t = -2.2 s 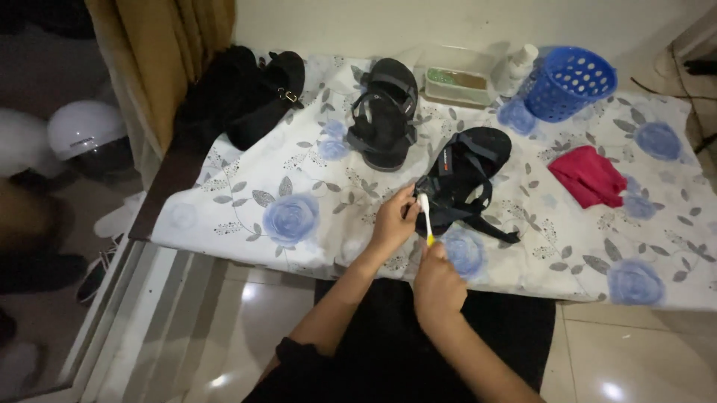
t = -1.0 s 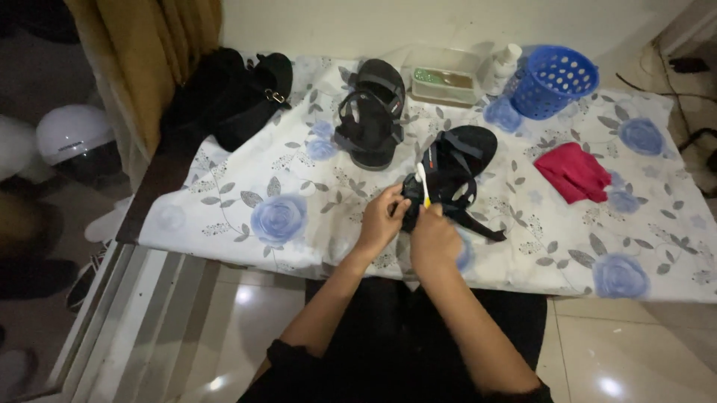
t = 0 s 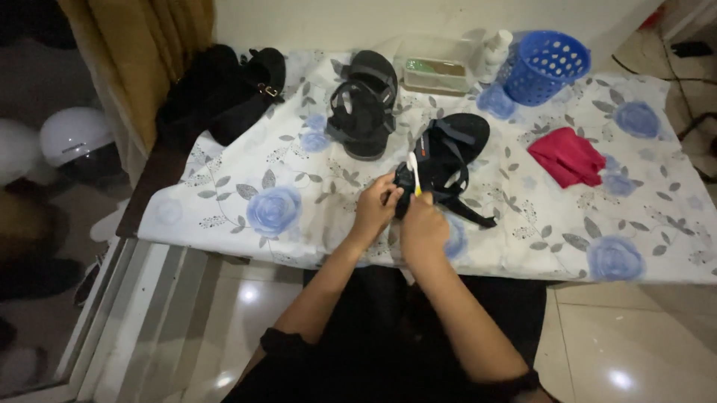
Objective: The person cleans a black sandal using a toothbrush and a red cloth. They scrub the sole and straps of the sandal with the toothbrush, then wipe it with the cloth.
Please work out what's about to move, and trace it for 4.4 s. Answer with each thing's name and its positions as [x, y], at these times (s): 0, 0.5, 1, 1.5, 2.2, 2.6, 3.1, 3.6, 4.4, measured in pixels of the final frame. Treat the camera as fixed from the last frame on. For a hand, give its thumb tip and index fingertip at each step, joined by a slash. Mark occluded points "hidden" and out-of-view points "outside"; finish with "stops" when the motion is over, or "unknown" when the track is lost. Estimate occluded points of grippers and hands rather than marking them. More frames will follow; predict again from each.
black sandal with loose strap: [444, 163] [442, 160] [444, 161] [447, 163] [442, 163] [440, 158] [438, 150] [445, 156] [448, 154]
white and yellow toothbrush: [417, 182] [493, 218] [483, 219] [437, 194] [466, 188] [462, 57] [464, 65] [485, 146] [444, 192]
left hand: [402, 188]/[395, 172] [453, 217]/[452, 175] [430, 173]/[416, 203] [411, 163]/[416, 196] [437, 195]/[422, 189] [430, 194]/[425, 184] [430, 181]/[427, 183] [430, 180]/[433, 184] [430, 179]/[435, 184]
right hand: [414, 199]/[420, 208] [494, 243]/[488, 262] [485, 243]/[480, 259] [435, 219]/[443, 227] [477, 221]/[485, 230] [470, 65]/[472, 65] [473, 73]/[473, 79] [487, 176]/[496, 162] [450, 232]/[454, 201]

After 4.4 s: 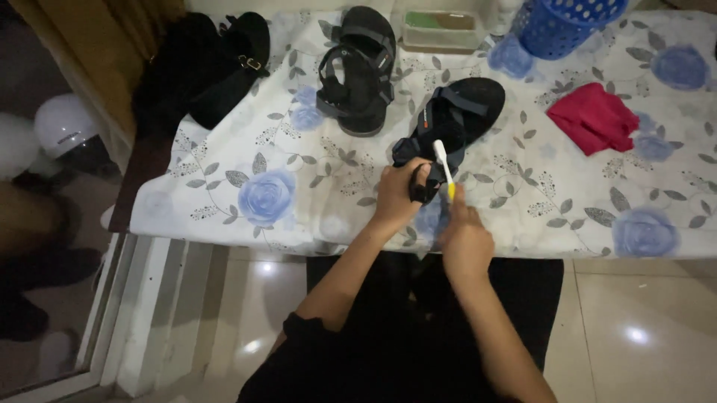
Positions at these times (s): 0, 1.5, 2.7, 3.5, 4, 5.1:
white and yellow toothbrush: [447, 174] [461, 182] [456, 191] [450, 185] [442, 211] [438, 206]
right hand: [454, 217]/[458, 184] [486, 207]/[476, 197] [437, 244]/[460, 205] [451, 239]/[461, 197] [444, 262]/[452, 222] [442, 254]/[448, 216]

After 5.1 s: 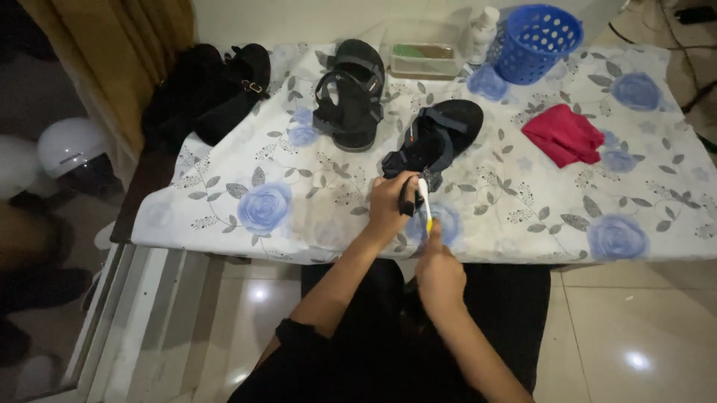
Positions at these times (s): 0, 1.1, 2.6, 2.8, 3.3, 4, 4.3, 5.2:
black sandal with loose strap: [435, 148] [437, 152] [429, 166] [429, 166] [428, 160] [424, 154] [426, 140] [425, 142]
white and yellow toothbrush: [427, 210] [488, 149] [423, 112] [421, 115] [464, 134] [533, 148] [503, 125] [419, 35]
left hand: [419, 178]/[422, 177] [421, 153]/[444, 134] [417, 129]/[412, 112] [417, 129]/[415, 109] [419, 124]/[419, 104] [419, 110]/[398, 96] [436, 193]/[416, 170] [415, 170]/[406, 170]
right hand: [432, 255]/[436, 220] [485, 186]/[492, 164] [454, 151]/[437, 127] [450, 159]/[435, 143] [467, 187]/[473, 158] [536, 191]/[547, 177] [510, 168]/[532, 136] [550, 136]/[563, 112]

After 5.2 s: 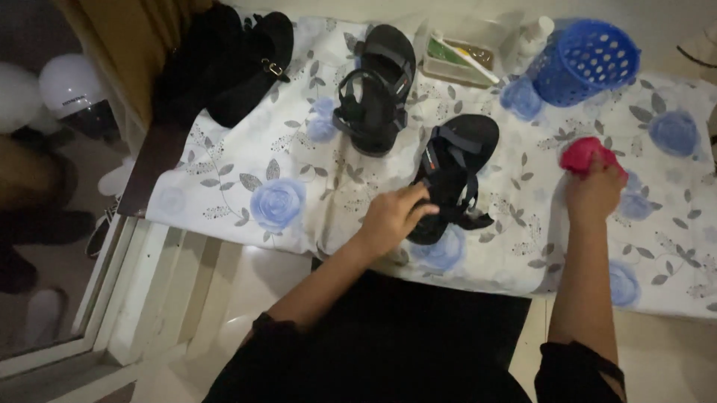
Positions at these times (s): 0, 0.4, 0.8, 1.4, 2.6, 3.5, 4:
red cloth: [589, 158] [512, 232] [439, 232] [452, 231] [445, 279] [443, 240] [442, 238]
left hand: [437, 210]/[428, 205] [473, 195]/[462, 184] [470, 197]/[457, 194] [461, 198]/[458, 190] [421, 259]/[411, 237] [439, 249]/[445, 231] [438, 247]/[442, 243]
right hand: [577, 175]/[597, 151] [523, 255]/[521, 236] [440, 251]/[440, 229] [441, 249]/[442, 221] [478, 276]/[466, 279] [439, 269]/[444, 237] [451, 258]/[452, 246]

